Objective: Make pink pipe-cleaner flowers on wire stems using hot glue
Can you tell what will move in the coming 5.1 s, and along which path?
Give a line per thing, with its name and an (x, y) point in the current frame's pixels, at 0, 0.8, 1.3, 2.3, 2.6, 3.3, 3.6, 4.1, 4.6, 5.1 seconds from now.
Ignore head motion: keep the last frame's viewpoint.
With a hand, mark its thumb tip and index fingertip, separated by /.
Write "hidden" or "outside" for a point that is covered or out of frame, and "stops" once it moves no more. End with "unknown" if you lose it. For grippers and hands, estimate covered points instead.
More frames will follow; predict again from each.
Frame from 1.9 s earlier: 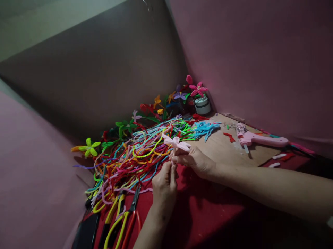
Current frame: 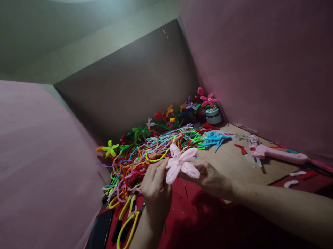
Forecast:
light pink pipe-cleaner flower on wire stem: (180, 163) (180, 175) (181, 177) (180, 184) (180, 183) (179, 185) (179, 184) (179, 180) (182, 155) (187, 146)
left hand: (165, 172)/(170, 161) (167, 164)/(173, 157) (166, 170)/(174, 160) (167, 179)/(170, 175) (166, 176)/(169, 175) (167, 176)/(169, 167) (169, 175)/(175, 165) (171, 171)/(178, 167) (162, 163)/(164, 159) (189, 170)/(189, 170)
right hand: (182, 177)/(176, 179) (183, 190)/(181, 192) (185, 196)/(182, 199) (186, 205)/(184, 199) (186, 203)/(186, 203) (186, 203)/(183, 200) (183, 202)/(183, 198) (184, 201)/(185, 199) (183, 169)/(184, 174) (184, 160)/(185, 165)

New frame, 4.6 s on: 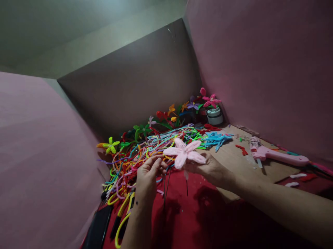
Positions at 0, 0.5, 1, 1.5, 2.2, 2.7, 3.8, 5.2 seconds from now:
light pink pipe-cleaner flower on wire stem: (185, 152) (189, 145) (187, 141) (182, 146) (184, 148) (186, 142) (187, 144) (184, 145)
left hand: (163, 160)/(165, 157) (190, 168)/(190, 168) (183, 160)/(186, 165) (182, 161)/(184, 165) (183, 164)/(186, 169) (177, 161)/(175, 156) (183, 166)/(179, 158) (181, 161)/(184, 167)
right hand: (185, 166)/(186, 171) (186, 158)/(186, 163) (183, 153)/(182, 158) (181, 161)/(181, 163) (183, 162)/(186, 168) (185, 155)/(184, 157) (185, 156)/(185, 159) (184, 160)/(184, 162)

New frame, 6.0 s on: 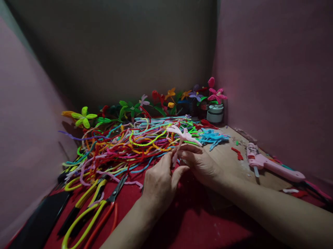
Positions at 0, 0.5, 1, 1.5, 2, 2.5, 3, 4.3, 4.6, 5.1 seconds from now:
left hand: (183, 166)/(178, 157) (173, 160)/(175, 168) (177, 155)/(177, 165) (173, 157)/(175, 166) (174, 155)/(176, 167) (171, 151)/(175, 160) (170, 154)/(166, 147) (162, 160)/(165, 153) (176, 164)/(175, 155) (171, 158)/(172, 161)
right hand: (181, 155)/(180, 153) (177, 156)/(175, 158) (178, 156)/(173, 152) (178, 157)/(172, 155) (180, 156)/(175, 153) (180, 155)/(177, 154) (180, 156)/(178, 154) (178, 157)/(177, 154) (179, 157)/(177, 155) (177, 157)/(173, 154)

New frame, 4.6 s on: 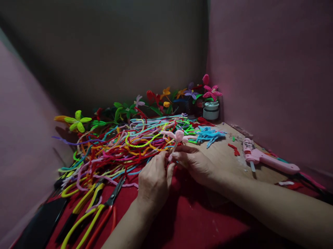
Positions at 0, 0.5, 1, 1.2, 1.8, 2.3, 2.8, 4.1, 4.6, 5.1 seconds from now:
left hand: (172, 164)/(171, 155) (167, 159)/(168, 162) (170, 161)/(173, 162) (172, 159)/(173, 166) (170, 158)/(168, 169) (170, 160)/(171, 168) (171, 163)/(172, 169) (169, 160)/(169, 170) (175, 166)/(172, 167) (171, 165)/(173, 167)
right hand: (175, 157)/(172, 156) (172, 157)/(168, 154) (172, 160)/(170, 159) (172, 160)/(170, 157) (171, 157)/(167, 157) (171, 160)/(166, 158) (172, 158)/(171, 160) (171, 157)/(172, 165) (174, 153)/(171, 159) (172, 154)/(173, 156)

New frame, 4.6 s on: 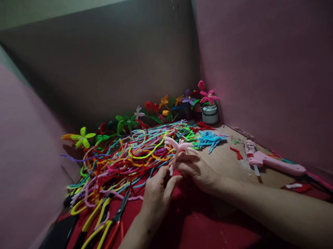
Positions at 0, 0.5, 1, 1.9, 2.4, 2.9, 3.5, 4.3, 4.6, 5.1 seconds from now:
left hand: (178, 176)/(175, 177) (174, 175)/(176, 177) (172, 176)/(175, 179) (172, 174)/(176, 178) (172, 175)/(176, 178) (172, 172)/(175, 181) (172, 169)/(175, 178) (171, 178)/(175, 188) (176, 175)/(176, 182) (173, 173)/(175, 184)
right hand: (175, 164)/(173, 171) (173, 166)/(174, 167) (174, 165)/(173, 169) (175, 164)/(172, 168) (174, 166)/(171, 166) (174, 165)/(169, 166) (172, 167)/(175, 172) (173, 175)/(170, 172) (174, 167)/(175, 168) (172, 172)/(169, 173)

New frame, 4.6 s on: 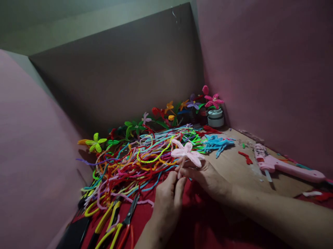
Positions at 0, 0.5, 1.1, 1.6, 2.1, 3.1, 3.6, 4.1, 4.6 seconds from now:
left hand: (184, 179)/(184, 186) (180, 177)/(183, 188) (177, 176)/(180, 189) (180, 176)/(187, 188) (180, 180)/(180, 183) (180, 175)/(182, 181) (183, 178)/(184, 186) (178, 179)/(182, 186) (181, 175)/(183, 184)
right hand: (182, 171)/(183, 172) (180, 176)/(177, 177) (181, 173)/(177, 177) (182, 174)/(178, 173) (182, 173)/(180, 173) (182, 173)/(182, 176) stops

